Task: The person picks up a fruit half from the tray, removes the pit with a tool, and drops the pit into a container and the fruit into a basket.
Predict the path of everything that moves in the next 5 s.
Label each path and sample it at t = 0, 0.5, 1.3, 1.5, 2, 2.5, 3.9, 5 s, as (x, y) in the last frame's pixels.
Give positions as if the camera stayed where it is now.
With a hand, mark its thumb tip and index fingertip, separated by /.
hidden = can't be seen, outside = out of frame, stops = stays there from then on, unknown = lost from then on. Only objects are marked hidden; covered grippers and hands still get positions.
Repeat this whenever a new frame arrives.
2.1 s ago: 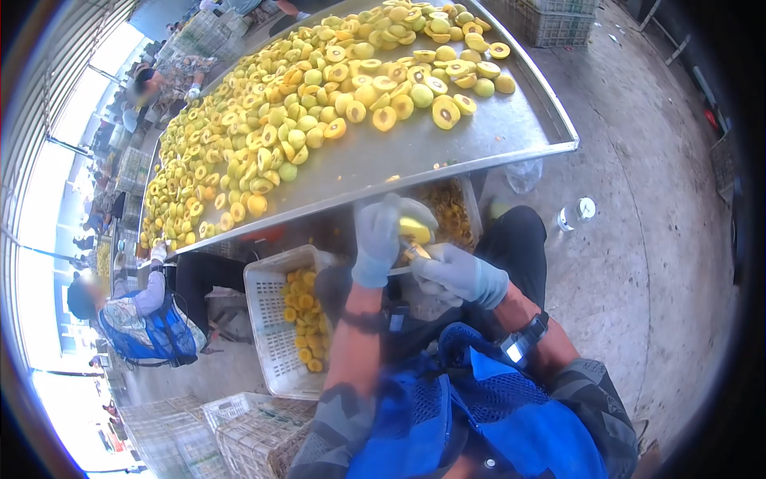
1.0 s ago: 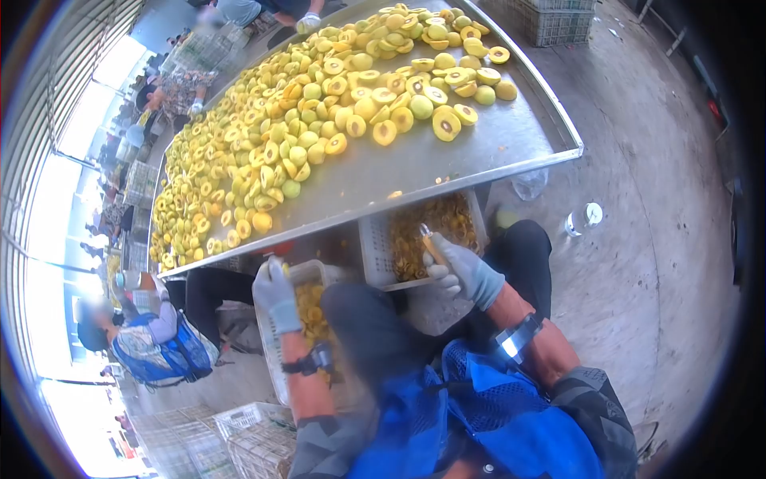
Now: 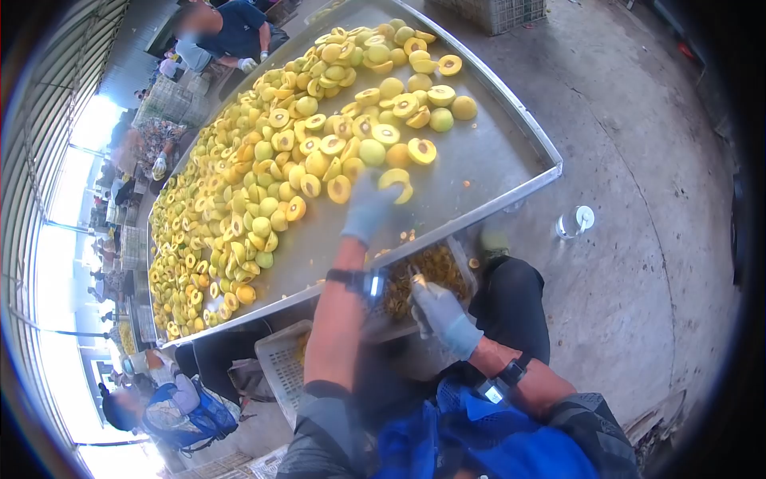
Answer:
wooden-handled pitting tool: (418, 280) (392, 301) (376, 336) (382, 338) (372, 371) (379, 344) (392, 301) (377, 336)
yellow peach half: (396, 186) (365, 297) (353, 327) (358, 330) (366, 348) (345, 322) hidden hidden
yellow peach half: (296, 208) (296, 208) (296, 208) (296, 208) (296, 208) (296, 208) (312, 219) (358, 328)
left hand: (398, 185)/(385, 171) (345, 293)/(361, 269) (342, 319)/(338, 303) (318, 322)/(350, 305) (319, 326)/(380, 326) (308, 315)/(328, 303) (311, 218)/(309, 217) (320, 333)/(348, 306)
right hand: (416, 284)/(412, 303) (387, 312)/(392, 311) (366, 347)/(381, 346) (373, 348)/(382, 350) (369, 366)/(388, 390) (386, 334)/(389, 363) (388, 306)/(387, 315) (370, 347)/(382, 343)

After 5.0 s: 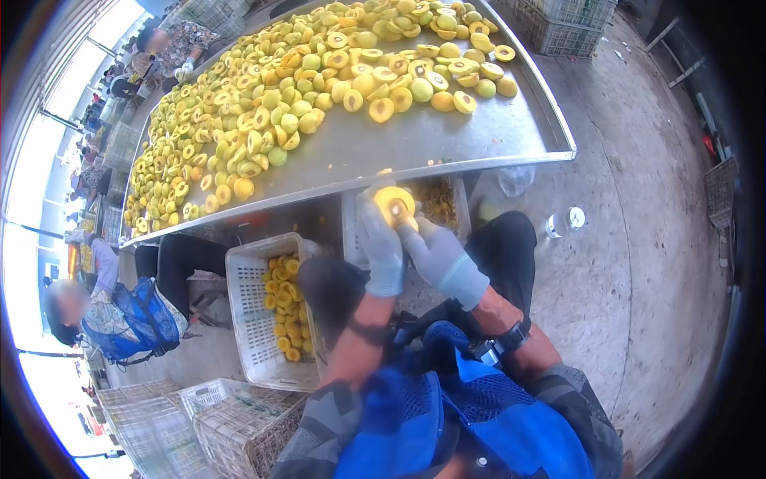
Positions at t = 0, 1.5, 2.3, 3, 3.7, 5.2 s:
wooden-handled pitting tool: (408, 222) (406, 237) (400, 246) (409, 250) (413, 253) (428, 216)
yellow peach half: (394, 206) (395, 212) (390, 227) (402, 225) (406, 227) hidden
left hand: (360, 197)/(387, 186) (370, 202)/(394, 185) (349, 208)/(395, 211) (369, 195)/(406, 213) (382, 195)/(412, 211) (375, 118)/(365, 118)
right hand: (403, 227)/(405, 236) (410, 222)/(410, 264) (402, 244)/(418, 277) (417, 237)/(421, 271) (421, 239)/(424, 271) (434, 202)/(416, 229)

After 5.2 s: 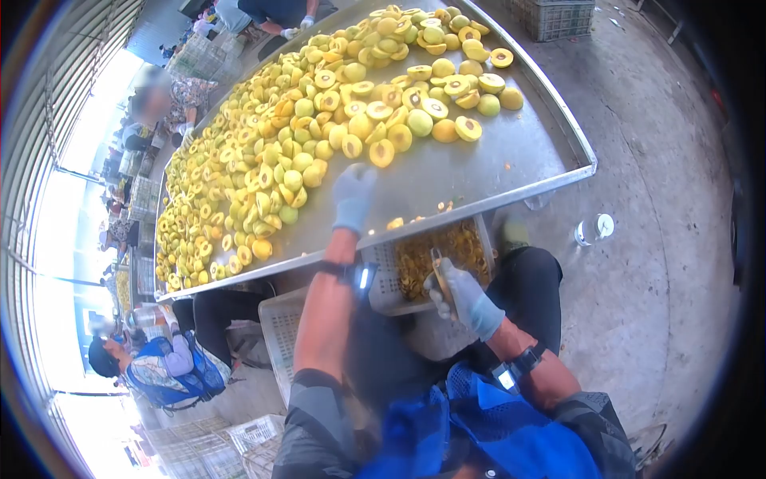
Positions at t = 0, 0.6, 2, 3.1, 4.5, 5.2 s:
wooden-handled pitting tool: (440, 273) (440, 258) (426, 286) (421, 299) (443, 279) (438, 256)
yellow peach half: (382, 153) (388, 171) (411, 280) (410, 284) hidden hidden
left hand: (373, 169)/(364, 168) (390, 170)/(388, 163) (380, 271)/(410, 252) (374, 267)/(415, 265) (270, 308)/(265, 303) (411, 136)/(395, 140)
right hand: (445, 258)/(430, 287) (443, 253)/(432, 276) (425, 294)/(423, 288) (417, 305)/(412, 320) (447, 263)/(436, 290) (439, 294)/(434, 283)

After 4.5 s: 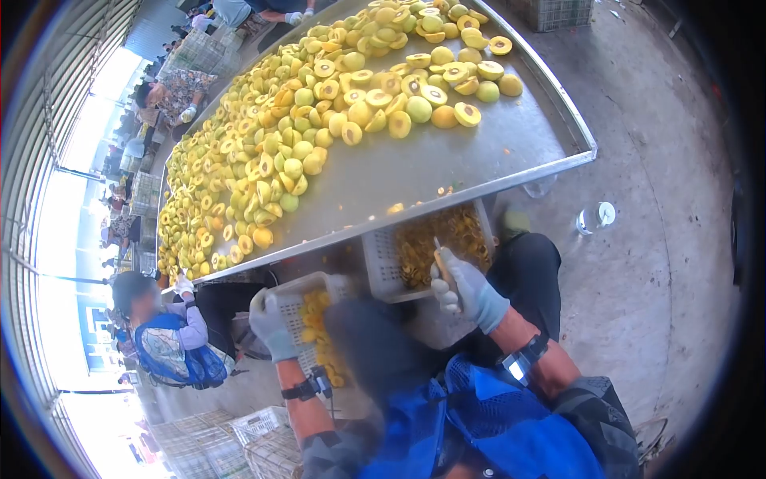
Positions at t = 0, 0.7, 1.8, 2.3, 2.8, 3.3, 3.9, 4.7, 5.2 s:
wooden-handled pitting tool: (443, 262) (438, 240) (439, 257) (435, 276) (434, 279) (459, 244) (407, 99) (302, 84) (289, 132)
yellow peach half: (400, 123) (405, 122) (425, 246) (432, 257) (417, 251) (286, 301) hidden hidden hidden
heap of peach halves: (292, 150) (292, 150) (292, 150) (292, 150) (292, 150) (292, 150) (292, 150) (294, 159) (323, 186)
left hand: (270, 295)/(266, 291) (410, 122)/(394, 127) (395, 235)/(422, 218) (412, 244)/(434, 236) (386, 240)/(416, 233) (275, 290)/(273, 287) (259, 208)/(249, 216) (251, 174)/(239, 178) (284, 171)/(272, 161)
right hand: (447, 246)/(436, 274) (439, 278)/(435, 267) (436, 264)/(430, 268) (433, 278)/(431, 307) (441, 262)/(438, 295) (458, 237)/(456, 259) (409, 115)/(411, 113) (299, 91)/(300, 82) (293, 135)/(291, 131)

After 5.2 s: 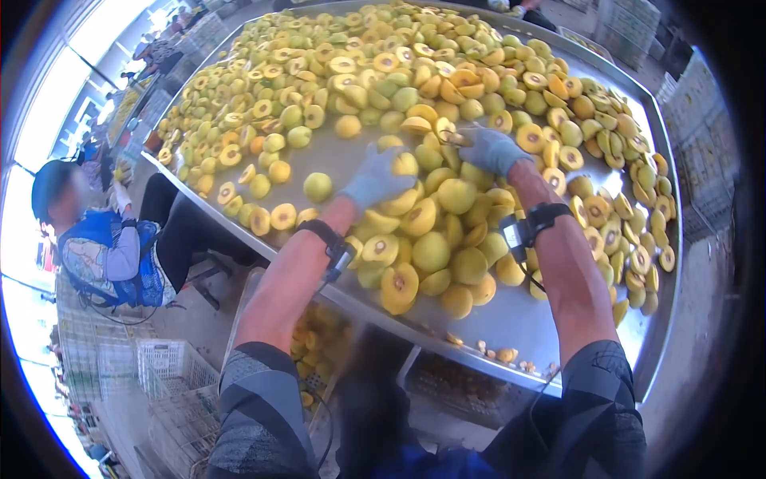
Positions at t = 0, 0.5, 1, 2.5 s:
wooden-handled pitting tool: (456, 139) (554, 210) (577, 444) outside
heap of peach halves: (437, 234) (501, 287) (504, 409) (504, 409)
yellow peach half: hidden hidden (532, 464) outside
left hand: (412, 181)/(401, 147) (490, 251)/(497, 209) (528, 472)/(549, 435) (484, 477)/(506, 471)
right hand: (461, 150)/(456, 136) (555, 225)/(554, 194) (546, 462)/(552, 429) outside

